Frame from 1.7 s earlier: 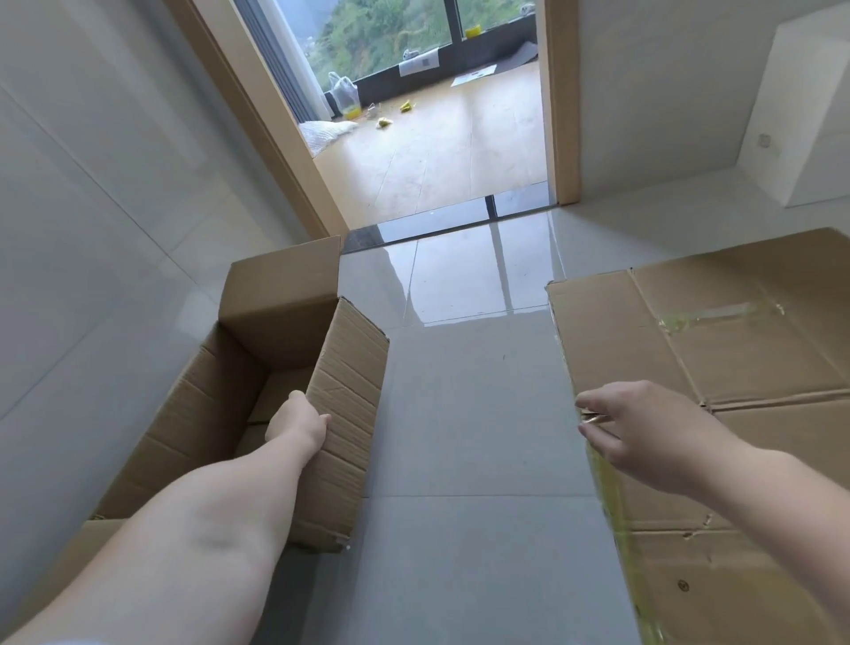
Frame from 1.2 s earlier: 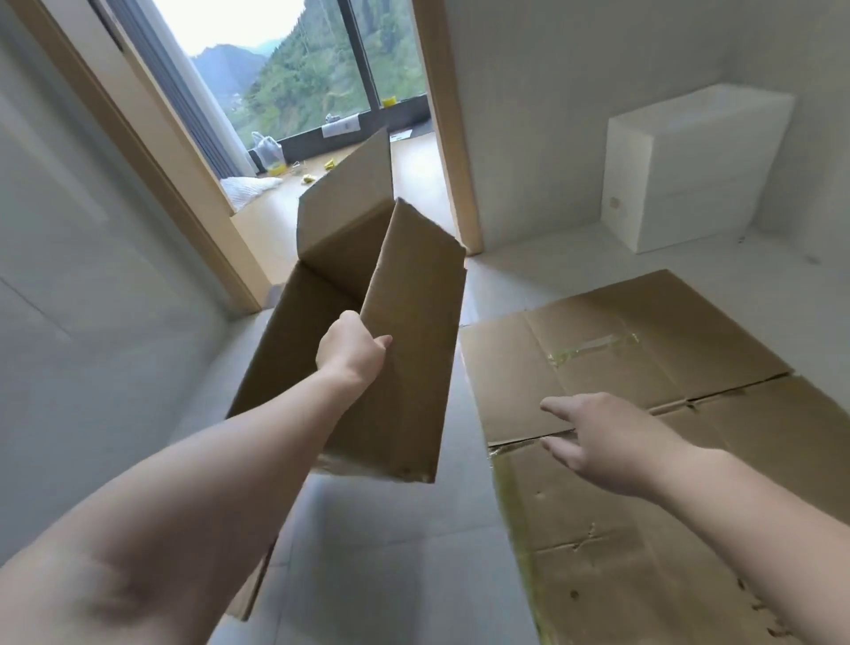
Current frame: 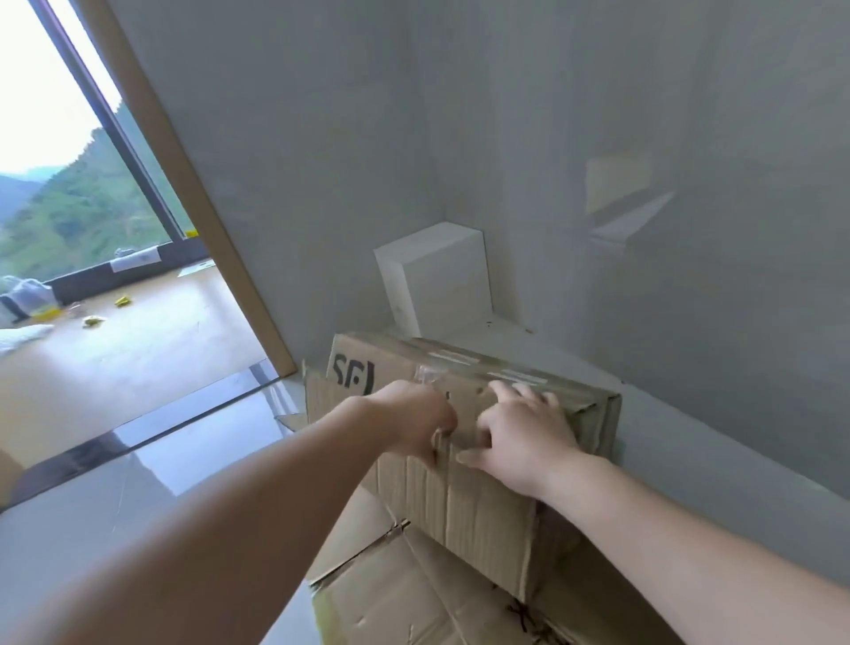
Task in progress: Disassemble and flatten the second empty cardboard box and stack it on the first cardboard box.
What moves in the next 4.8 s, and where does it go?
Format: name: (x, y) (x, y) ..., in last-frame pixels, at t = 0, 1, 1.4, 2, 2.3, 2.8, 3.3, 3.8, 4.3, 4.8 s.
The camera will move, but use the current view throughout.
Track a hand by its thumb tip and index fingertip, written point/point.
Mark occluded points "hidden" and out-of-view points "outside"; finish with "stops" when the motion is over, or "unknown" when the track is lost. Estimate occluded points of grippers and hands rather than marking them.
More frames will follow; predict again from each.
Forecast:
brown cardboard box with white shipping labels: (458, 446) (445, 493) (443, 497) (440, 501) (449, 491) (436, 496) stops
yellow utility knife: hidden outside outside outside outside outside outside (777, 424) (659, 413) (696, 487)
left hand: (444, 462)/(448, 431) (435, 451)/(417, 417) (406, 420)/(372, 399) (503, 440)/(478, 409) (678, 468)/(657, 434) (804, 545)/(783, 518) (790, 565)/(783, 559) (728, 436)/(734, 433) (669, 408)/(679, 419) (618, 527)/(613, 506)
right hand: (453, 446)/(473, 447) (513, 469)/(535, 427) (513, 444)/(542, 401) (584, 480)/(602, 439) (751, 503)/(755, 458) outside outside (808, 476)/(788, 445) (693, 436)/(684, 459) (713, 490)/(702, 504)

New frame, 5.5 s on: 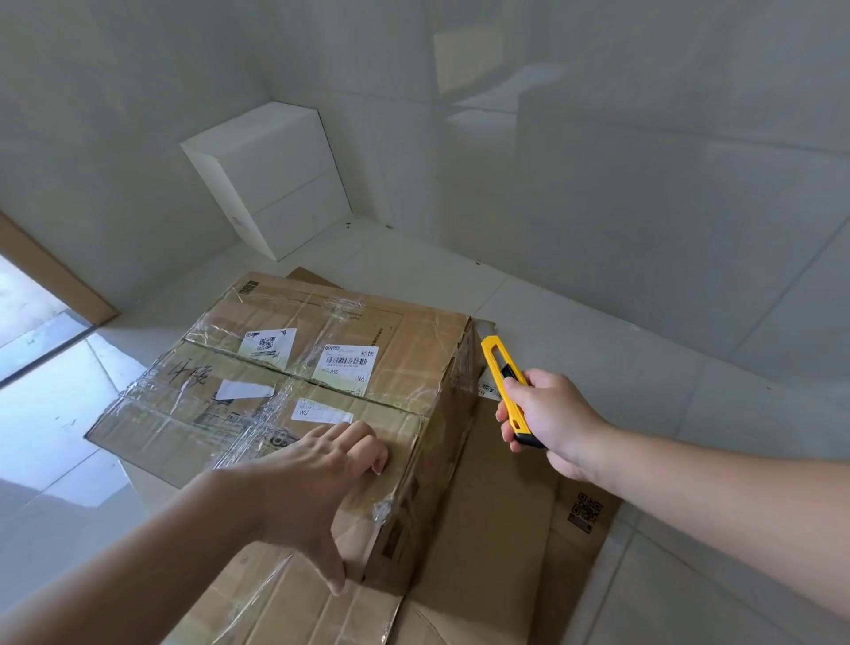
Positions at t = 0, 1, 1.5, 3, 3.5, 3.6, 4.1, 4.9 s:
brown cardboard box with white shipping labels: (299, 406) (312, 383) (315, 382) (310, 375) stops
yellow utility knife: (511, 390) (490, 351) (501, 391) (496, 401) (501, 431) (509, 444) (547, 456) (534, 364)
left hand: (352, 591)/(384, 469) (435, 489)/(421, 371) (441, 466)/(417, 370) (420, 415)/(410, 363) (414, 408)/(407, 361) (413, 407)/(407, 361) (395, 381)/(390, 352) (442, 385)/(435, 408)
right hand: (506, 377)/(495, 389) (494, 352)/(480, 351) (497, 381)/(481, 385) (492, 397)/(482, 403) (495, 422)/(485, 431) (497, 431)/(488, 443) (531, 450)/(533, 465) (537, 367)/(546, 364)

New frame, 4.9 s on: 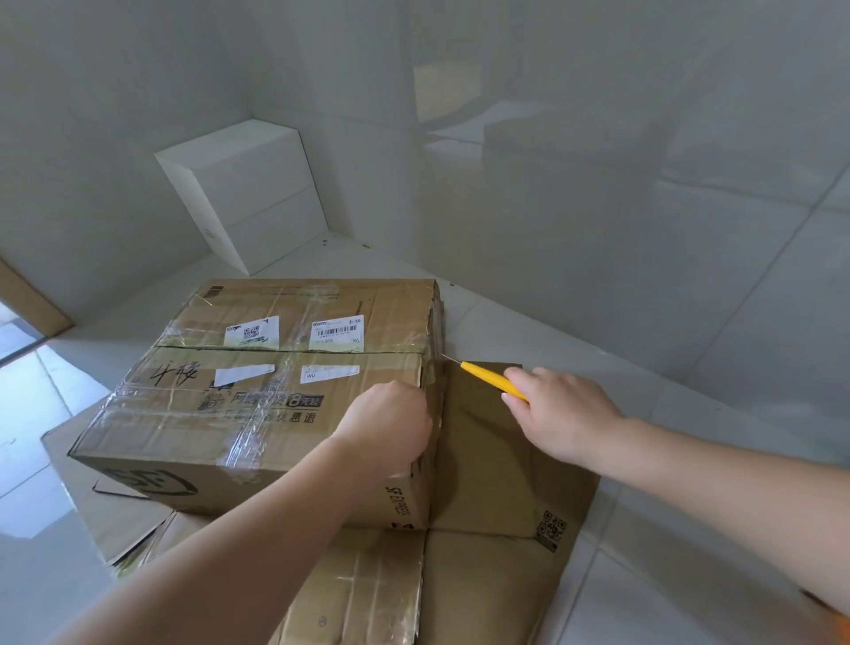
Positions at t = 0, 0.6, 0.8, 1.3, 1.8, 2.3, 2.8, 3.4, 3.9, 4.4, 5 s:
brown cardboard box with white shipping labels: (272, 392) (271, 388) (274, 389) (274, 391) (275, 391) (291, 396) (299, 397) (293, 400) (318, 395) (303, 385) (368, 386)
yellow utility knife: (502, 383) (489, 388) (477, 379) (459, 366) (476, 333) (401, 375) (382, 376) (392, 319) (364, 419) (397, 328) (495, 372)
left hand: (412, 403)/(403, 425) (413, 397)/(402, 422) (419, 399)/(407, 421) (420, 398)/(409, 416) (424, 402)/(407, 430) (226, 383)/(220, 384) (151, 399)/(130, 399) (131, 412)/(130, 419) (167, 341)/(174, 355) (153, 376)/(149, 393) (300, 430)/(290, 451)
right hand: (503, 385)/(512, 383) (491, 399)/(492, 365) (473, 385)/(474, 351) (455, 369)/(461, 337) (476, 336)/(485, 321) (393, 383)/(414, 410) (378, 384)/(396, 405) (392, 324)/(417, 331) (346, 406)/(363, 439) (376, 313)/(390, 343) (480, 361)/(497, 392)

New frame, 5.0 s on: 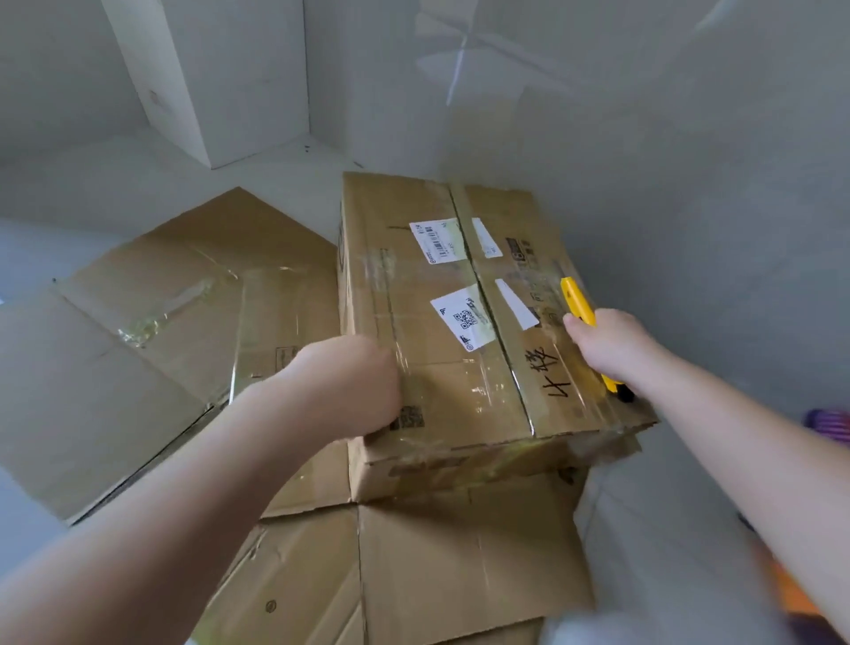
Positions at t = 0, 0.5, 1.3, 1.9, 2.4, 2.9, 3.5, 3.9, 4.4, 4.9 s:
brown cardboard box with white shipping labels: (471, 326) (512, 344) (529, 357) (531, 360) (531, 361) (539, 366) (537, 367) (538, 366) (538, 368) (530, 365)
yellow utility knife: (588, 326) (627, 332) (643, 520) (624, 523) (600, 532) (585, 535) (556, 556) (550, 534) (541, 585) outside
left hand: (384, 367)/(371, 390) (503, 444)/(452, 428) (490, 451)/(471, 432) (470, 453)/(446, 441) (463, 436)/(446, 441) (475, 444)/(459, 452) (473, 449)/(457, 456) (474, 448)/(455, 456) (474, 426)/(453, 448) (461, 410)/(440, 427)
right hand: (571, 313)/(587, 346) (609, 327)/(631, 371) (648, 478)/(630, 489) (632, 478)/(614, 488) (609, 480)/(588, 493) (584, 486)/(565, 499) (552, 509)/(531, 519) (548, 492)/(528, 497) (525, 530)/(513, 552) (475, 572)/(454, 599)

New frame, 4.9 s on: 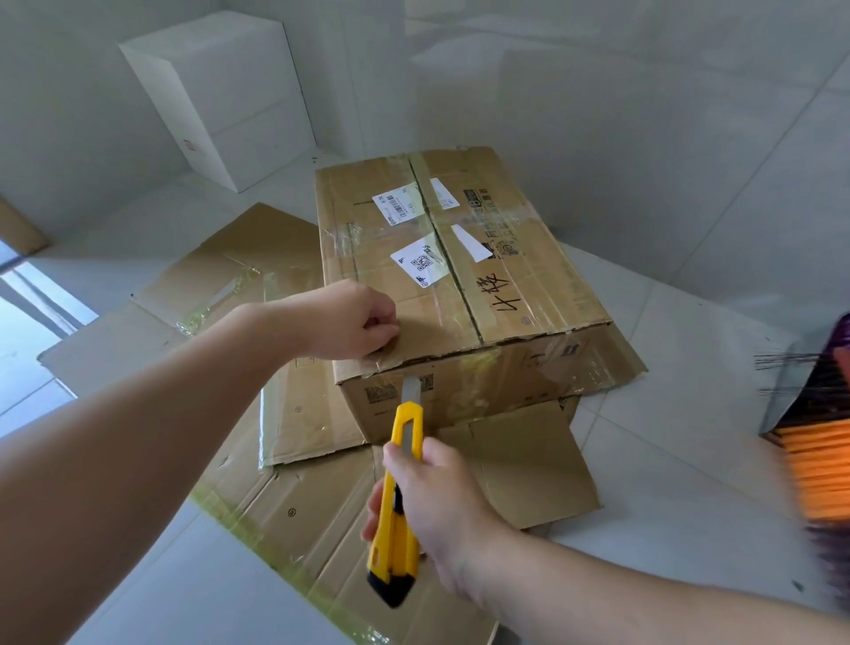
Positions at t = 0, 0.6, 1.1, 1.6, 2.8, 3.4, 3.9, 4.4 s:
brown cardboard box with white shipping labels: (449, 282) (451, 287) (429, 292) (446, 294) (433, 284) (437, 284) (442, 291) (448, 302)
yellow utility knife: (400, 495) (550, 349) (480, 183) (469, 188) (409, 184) (406, 180) (420, 209) (431, 228)
left hand: (394, 327)/(376, 341) (423, 365)/(401, 368) (372, 254)/(372, 270) (390, 196)/(392, 203) (380, 166)/(383, 178) (387, 169)/(386, 182) stops
right hand: (391, 438)/(383, 464) (533, 313)/(526, 339) (468, 175)/(466, 166) (459, 178)/(464, 187) (417, 204)/(421, 183) (418, 199)/(417, 183) (429, 227)/(429, 194) (443, 247)/(438, 212)

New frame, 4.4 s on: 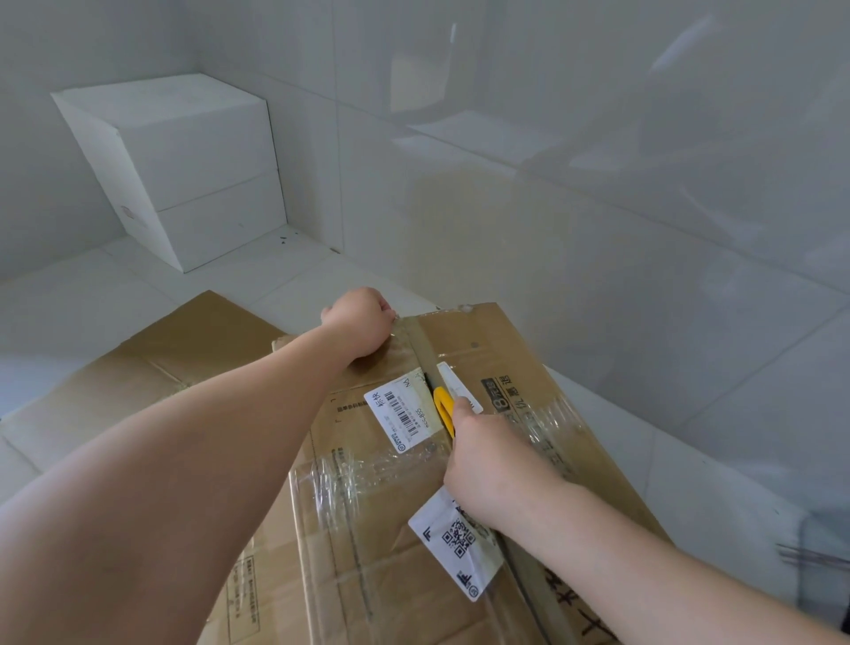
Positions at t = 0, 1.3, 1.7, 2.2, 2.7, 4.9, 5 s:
brown cardboard box with white shipping labels: (452, 485) (459, 511) (465, 525) (469, 531) (471, 565) (515, 599) (515, 599)
yellow utility knife: (446, 412) (478, 490) (503, 542) (535, 612) outside outside (769, 600)
left hand: (386, 307)/(385, 318) (402, 404)/(436, 418) (424, 429)/(448, 444) (451, 466)/(461, 483) (467, 504)/(482, 521) outside (754, 609)/(725, 630)
right hand: (465, 446)/(454, 387) (492, 515)/(489, 457) (526, 569)/(512, 520) outside/(542, 553) outside/(557, 605) outside/(814, 644) (789, 628)/(838, 617)

